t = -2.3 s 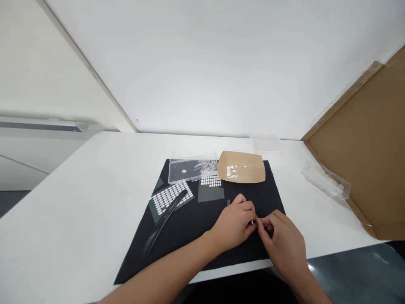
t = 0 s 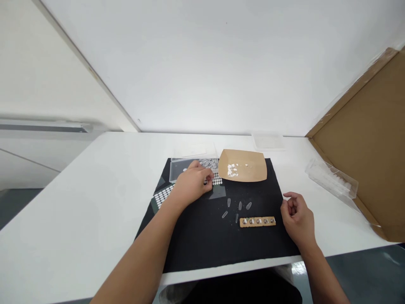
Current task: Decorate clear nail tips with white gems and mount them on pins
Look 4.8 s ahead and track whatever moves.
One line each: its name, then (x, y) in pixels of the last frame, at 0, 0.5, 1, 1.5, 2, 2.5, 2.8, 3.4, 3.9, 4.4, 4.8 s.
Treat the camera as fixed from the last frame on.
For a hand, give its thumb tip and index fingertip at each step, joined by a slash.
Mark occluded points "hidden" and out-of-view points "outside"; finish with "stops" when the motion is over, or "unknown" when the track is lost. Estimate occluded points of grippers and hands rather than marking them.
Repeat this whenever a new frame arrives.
white adhesive dot: hidden (251, 197) (258, 207) (265, 216) (269, 216) (268, 219) (268, 218) hidden hidden hidden hidden
left hand: (208, 181)/(212, 181) (249, 195)/(246, 196) (258, 207)/(255, 207) (265, 217)/(263, 215) (270, 225)/(270, 221) (267, 221)/(268, 221) (267, 221)/(267, 221) (265, 222)/(265, 220) (264, 222)/(265, 220) stops
right hand: (283, 201)/(284, 197) (264, 221)/(261, 213) (260, 212)/(260, 209) (272, 219)/(270, 223) (276, 218)/(273, 216) (276, 221)/(271, 220) (276, 222)/(269, 220) (275, 221)/(269, 221) (273, 221)/(270, 225) (273, 226)/(272, 224) (270, 220)/(271, 224)

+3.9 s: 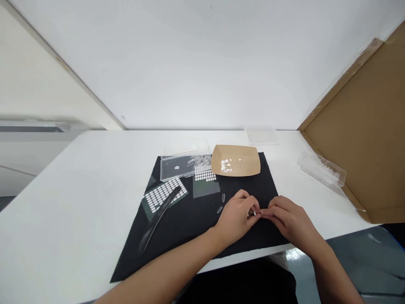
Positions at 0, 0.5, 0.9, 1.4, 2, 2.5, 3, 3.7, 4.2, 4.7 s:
white adhesive dot: hidden hidden hidden hidden hidden hidden hidden hidden (241, 193) (255, 210)
left hand: (258, 215)/(259, 213) (257, 215)/(259, 213) (255, 214)/(258, 213) (258, 216)/(260, 212) (206, 181)/(203, 181) (206, 180)/(205, 183) (206, 178)/(205, 183) (205, 176)/(206, 180) (237, 194)/(237, 194) (254, 213)/(252, 213)
right hand: (267, 213)/(264, 217) (266, 217)/(265, 216) (263, 212)/(265, 216) (262, 211)/(266, 216) (284, 195)/(280, 195) (283, 196)/(278, 189) (280, 197)/(275, 193) (278, 199)/(274, 197) (266, 213)/(262, 205) (258, 215)/(254, 214)

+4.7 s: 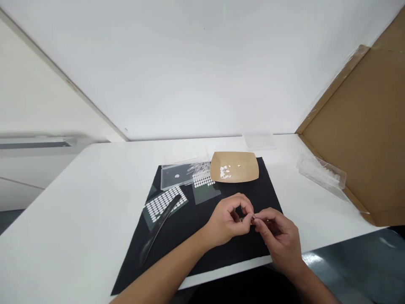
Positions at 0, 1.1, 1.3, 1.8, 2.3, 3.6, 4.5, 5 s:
left hand: (252, 220)/(250, 219) (266, 221)/(266, 215) (266, 218)/(266, 215) (266, 214)/(268, 219) (264, 214)/(268, 220) (261, 215)/(266, 221) (256, 225)/(255, 214) (251, 219)/(251, 216)
right hand: (256, 221)/(253, 220) (275, 217)/(271, 214) (274, 216)/(270, 214) (275, 216)/(268, 214) (273, 217)/(266, 215) (268, 215)/(270, 221) (266, 214)/(267, 217) (267, 217)/(266, 214)

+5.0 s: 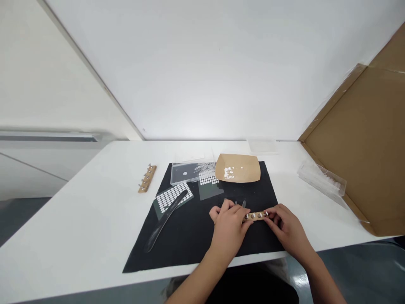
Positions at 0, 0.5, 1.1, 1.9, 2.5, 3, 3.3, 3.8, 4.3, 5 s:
wooden pin stand: (255, 216) (256, 219) (257, 221) (254, 218) (253, 217) (255, 208) (255, 206) (250, 205) (249, 204) (242, 200)
small metal pin holder: hidden (243, 218) (243, 218) (243, 218) (243, 218) (243, 218) (243, 218) (243, 218) (236, 202) (223, 177)
left hand: (250, 218)/(250, 214) (255, 230)/(241, 206) (241, 223)/(254, 211) (206, 213)/(214, 205) (232, 215)/(234, 217) (216, 222)/(227, 225) (215, 212)/(218, 218) (242, 212)/(243, 202) (240, 207)/(241, 207) (231, 181)/(228, 181)
right hand: (266, 217)/(265, 214) (266, 218)/(262, 214) (265, 219)/(263, 215) (264, 218)/(261, 213) (262, 217)/(260, 212) (263, 211)/(263, 206) (264, 209)/(263, 204) (260, 209)/(259, 205) (257, 212)/(259, 206) (253, 179)/(251, 176)

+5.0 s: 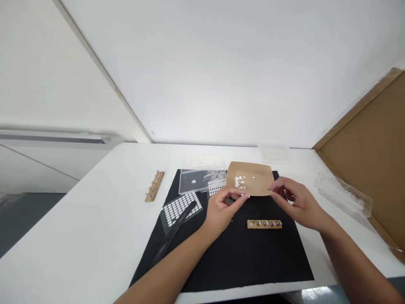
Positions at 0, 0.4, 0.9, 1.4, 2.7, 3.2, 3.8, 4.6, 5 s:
small metal pin holder: (244, 195) (247, 192) (251, 193) (252, 197) (255, 201) (256, 205) (255, 202) stops
left hand: (248, 196)/(245, 195) (246, 193)/(243, 192) (249, 200)/(249, 194) (248, 201)/(252, 201) (249, 203)/(251, 200) (252, 205)/(253, 204) (251, 204)/(252, 203) (248, 204)/(252, 204) (248, 205)/(249, 207)
right hand: (274, 195)/(270, 191) (249, 196)/(245, 192) (254, 196)/(249, 195) (257, 199)/(251, 199) (252, 207)/(256, 211) (251, 207)/(258, 211) (254, 204)/(256, 207) (253, 205)/(258, 207) (252, 207)/(257, 210)

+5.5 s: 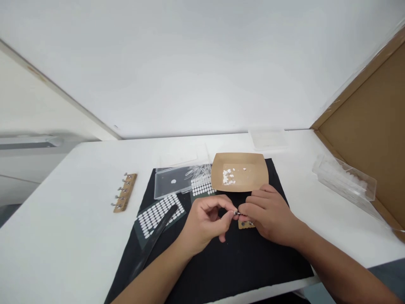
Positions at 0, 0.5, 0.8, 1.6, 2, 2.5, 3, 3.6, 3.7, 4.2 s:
small metal pin holder: (238, 213) (240, 215) (241, 219) (241, 221) (243, 219) (243, 215) (240, 209) (236, 212) stops
left hand: (236, 213)/(237, 214) (238, 218)/(239, 217) (239, 222)/(238, 221) (233, 220)/(237, 223) (238, 217)/(241, 224) (236, 217)/(241, 217) (234, 211)/(242, 210) (233, 210)/(235, 217) (232, 210)/(234, 218) (234, 214)/(229, 223)
right hand: (241, 211)/(245, 217) (244, 212)/(246, 218) (244, 214)/(247, 216) (240, 229)/(243, 227) (245, 223)/(244, 230) (244, 221)/(246, 228) (241, 211)/(248, 214) (244, 210)/(249, 220) (243, 210)/(249, 220) (237, 217)/(247, 219)

